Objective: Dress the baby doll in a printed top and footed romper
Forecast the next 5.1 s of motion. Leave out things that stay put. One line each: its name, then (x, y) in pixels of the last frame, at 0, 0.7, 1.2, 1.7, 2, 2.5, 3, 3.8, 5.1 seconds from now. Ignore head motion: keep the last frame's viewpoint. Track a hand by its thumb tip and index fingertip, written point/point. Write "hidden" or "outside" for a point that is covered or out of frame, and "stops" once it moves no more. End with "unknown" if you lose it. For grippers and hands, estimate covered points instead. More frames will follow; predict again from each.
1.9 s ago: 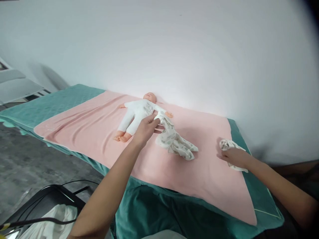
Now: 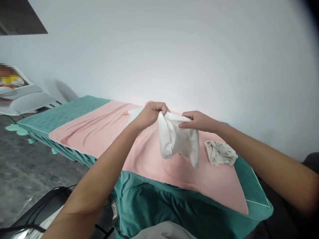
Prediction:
printed long-sleeved baby top: (178, 137) (185, 143) (188, 141) (185, 136) (181, 141) (178, 146) (178, 143) (182, 137) (182, 136)
left hand: (164, 117)/(163, 117) (189, 127)/(186, 124) (180, 118)/(185, 116) (160, 119)/(161, 119) (160, 129)/(159, 130) (175, 140)/(176, 137) (177, 132)/(173, 128) (178, 127)/(176, 124) (175, 152)/(174, 144)
right hand: (179, 126)/(184, 125) (188, 123)/(191, 123) (190, 135)/(189, 132) (213, 125)/(209, 125) (212, 135)/(211, 137) (182, 143)/(184, 138) (186, 133)/(194, 130) (188, 129)/(196, 126) (216, 154)/(219, 146)

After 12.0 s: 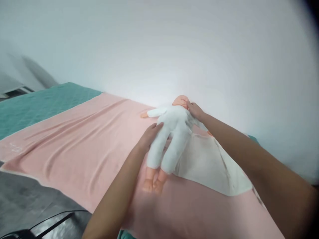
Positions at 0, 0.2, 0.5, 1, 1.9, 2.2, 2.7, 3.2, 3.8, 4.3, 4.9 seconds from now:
baby doll with white cloth body: (175, 126) (209, 143) (221, 158) (221, 160) (220, 160) (220, 161) (219, 157) (217, 156) (210, 154) (202, 154) (200, 152)
printed long-sleeved baby top: (204, 162) (204, 162) (204, 162) (195, 163) (194, 163) (191, 161) (191, 160) (191, 156) (197, 153) (197, 144) (204, 149)
left hand: (164, 124)/(166, 126) (203, 147)/(197, 138) (223, 168)/(211, 155) (167, 151)/(173, 142) (188, 147)/(185, 140) (177, 140)/(179, 139) (184, 141)/(182, 139) (178, 140)/(175, 143) (200, 132)/(199, 133) (216, 138)/(214, 139) (199, 168)/(199, 162)

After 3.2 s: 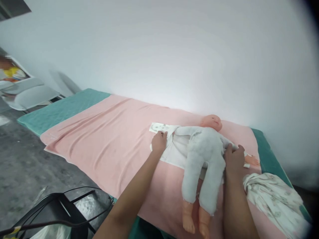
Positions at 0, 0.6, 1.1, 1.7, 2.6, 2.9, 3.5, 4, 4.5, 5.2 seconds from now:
baby doll with white cloth body: (206, 149) (196, 146) (189, 145) (188, 144) (187, 144) (187, 144) (187, 144) (189, 145) (185, 141) (183, 142)
printed long-sleeved baby top: (176, 146) (179, 144) (179, 135) (182, 139) (180, 141) (180, 140) (180, 140) (186, 138) (180, 140) (206, 149)
left hand: (166, 132)/(165, 135) (183, 124)/(184, 126) (197, 130)/(197, 131) (175, 155)/(177, 151) (168, 159)/(170, 159) (162, 150)/(162, 144) (150, 125)/(151, 124) (199, 126)/(201, 122) (231, 146)/(231, 145) (216, 140)/(220, 140)
right hand: (230, 143)/(239, 144) (215, 141)/(219, 137) (202, 137)/(208, 132) (203, 138)/(207, 133) (204, 137)/(207, 131) (203, 137)/(208, 132) (203, 137)/(207, 131) (217, 140)/(215, 137) (232, 150)/(231, 154) (253, 143)/(255, 146)

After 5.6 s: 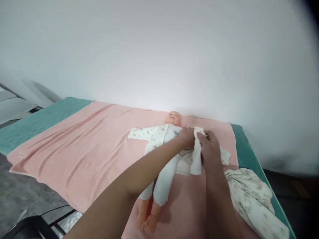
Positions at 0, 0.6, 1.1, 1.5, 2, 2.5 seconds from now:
baby doll with white cloth body: (165, 143) (164, 149) (164, 149) (164, 149) (168, 148) (172, 139)
printed long-sleeved baby top: (177, 138) (168, 144) (165, 142) (159, 147) (167, 146) (171, 138)
left hand: (195, 141)/(195, 137) (178, 132)/(180, 127) (166, 124)/(168, 122) (147, 147)/(148, 144) (148, 137)/(157, 138) (154, 125)/(162, 126)
right hand: (200, 133)/(202, 136) (163, 146)/(166, 140) (161, 150)/(160, 146) (165, 147)/(166, 135) (192, 150)/(192, 148) (194, 136)/(195, 134)

